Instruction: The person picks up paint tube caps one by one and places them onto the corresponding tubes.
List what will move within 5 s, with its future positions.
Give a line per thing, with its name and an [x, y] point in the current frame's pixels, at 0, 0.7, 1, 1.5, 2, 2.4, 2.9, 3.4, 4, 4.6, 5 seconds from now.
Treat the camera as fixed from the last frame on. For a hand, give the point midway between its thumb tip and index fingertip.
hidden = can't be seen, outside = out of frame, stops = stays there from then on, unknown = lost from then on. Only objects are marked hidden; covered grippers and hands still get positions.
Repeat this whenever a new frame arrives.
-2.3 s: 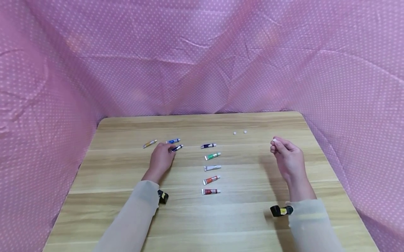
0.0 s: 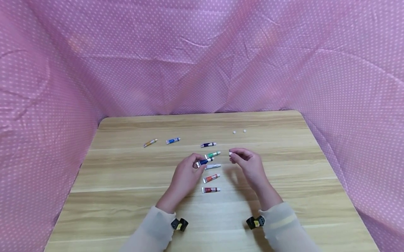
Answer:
dark blue paint tube: [204, 162] [211, 165] [211, 166] [213, 168] [212, 168] [213, 170] [215, 170] [212, 172] [211, 188] [213, 200] [213, 201]
small white cap: [230, 153] [220, 162] [221, 164] [223, 167] [222, 166] [223, 168] [224, 169] [221, 170] [220, 188] [222, 200] [222, 200]
left hand: [203, 163] [208, 167] [209, 167] [211, 169] [210, 168] [212, 170] [213, 170] [209, 174] [208, 190] [210, 202] [209, 202]
right hand: [227, 153] [218, 161] [218, 161] [222, 166] [219, 167] [220, 169] [223, 170] [221, 167] [234, 147] [247, 134] [245, 132]

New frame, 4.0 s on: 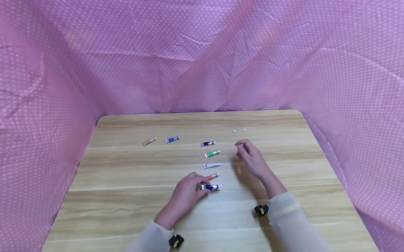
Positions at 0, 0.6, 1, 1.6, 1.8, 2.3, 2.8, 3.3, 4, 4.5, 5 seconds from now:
dark blue paint tube: [210, 187] [212, 199] stops
small white cap: [219, 187] [221, 198] stops
small white cap: [245, 130] [245, 130] [245, 130] [245, 130] [245, 130] [244, 130] [244, 131] [245, 132] [251, 137] [260, 152] [266, 157]
left hand: [207, 189] [209, 200] [208, 200] [209, 198] [206, 193] [193, 175] [182, 164] [172, 153] [169, 147] [168, 140] [169, 142]
right hand: [234, 146] [247, 133] [245, 130] [244, 130] [243, 129] [242, 131] [241, 132] [242, 132] [248, 136] [255, 151] [261, 156]

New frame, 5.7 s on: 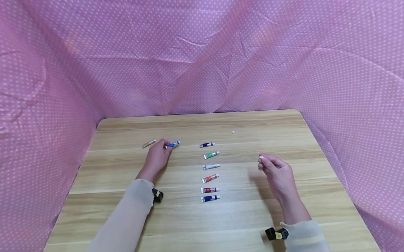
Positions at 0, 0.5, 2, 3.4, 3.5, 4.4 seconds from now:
light blue paint tube: [172, 145] [180, 148] [207, 162] [209, 163] [210, 164] [211, 168]
small white cap: [261, 157] [254, 155] [218, 160] [220, 162] [220, 163] [220, 166]
left hand: [169, 146] [177, 150] [202, 163] [204, 163] [204, 163] [206, 169]
right hand: [258, 157] [251, 155] [215, 159] [217, 162] [217, 163] [217, 166]

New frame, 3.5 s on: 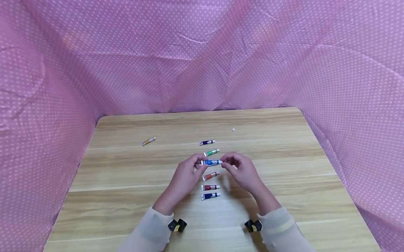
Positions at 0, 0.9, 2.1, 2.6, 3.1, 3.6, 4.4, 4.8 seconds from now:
light blue paint tube: [211, 162] [212, 167] [211, 204] [211, 209] stops
small white cap: [221, 162] [221, 165] [220, 205] [220, 208] stops
small white cap: [233, 130] [233, 130] [233, 130] [233, 130] [233, 130] [233, 131] [233, 131] [241, 127]
left hand: [205, 162] [207, 168] [207, 205] [206, 210] [206, 207] [187, 182] [150, 149] [148, 148]
right hand: [218, 162] [218, 165] [237, 133] [235, 131] [233, 131] [231, 130] [231, 132] [239, 127]

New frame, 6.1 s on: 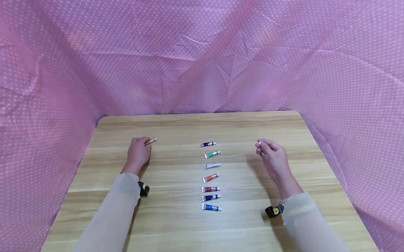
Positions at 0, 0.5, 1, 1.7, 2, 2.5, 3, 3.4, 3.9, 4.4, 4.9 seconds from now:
yellow paint tube: [150, 142] [151, 142] [149, 145] [162, 154] [170, 162] [188, 172] [200, 177] [203, 179] [204, 175] [207, 176] [208, 180]
small white cap: [259, 141] [262, 144] [262, 146] [252, 154] [247, 159] [233, 167] [216, 172] [214, 174] [214, 171] [217, 173] [219, 177]
left hand: [147, 142] [147, 141] [145, 146] [158, 155] [167, 161] [185, 171] [199, 177] [203, 178] [203, 175] [205, 176] [206, 180]
right hand: [256, 141] [259, 143] [260, 146] [248, 155] [243, 159] [229, 166] [213, 171] [212, 173] [212, 171] [214, 174] [216, 177]

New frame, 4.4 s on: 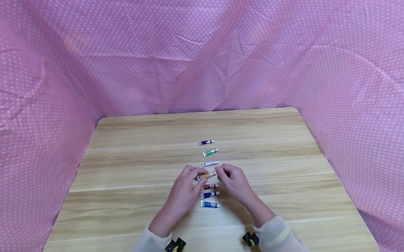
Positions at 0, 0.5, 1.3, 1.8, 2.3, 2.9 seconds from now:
yellow paint tube: [206, 176] [207, 179] [210, 182] [209, 194] [213, 216] [212, 217]
small white cap: [216, 172] [218, 176] [220, 180] [219, 193] [222, 216] [222, 216]
left hand: [205, 176] [206, 180] [209, 183] [208, 194] [211, 216] [209, 218]
right hand: [214, 173] [216, 176] [217, 180] [223, 173] [229, 169] [228, 171]

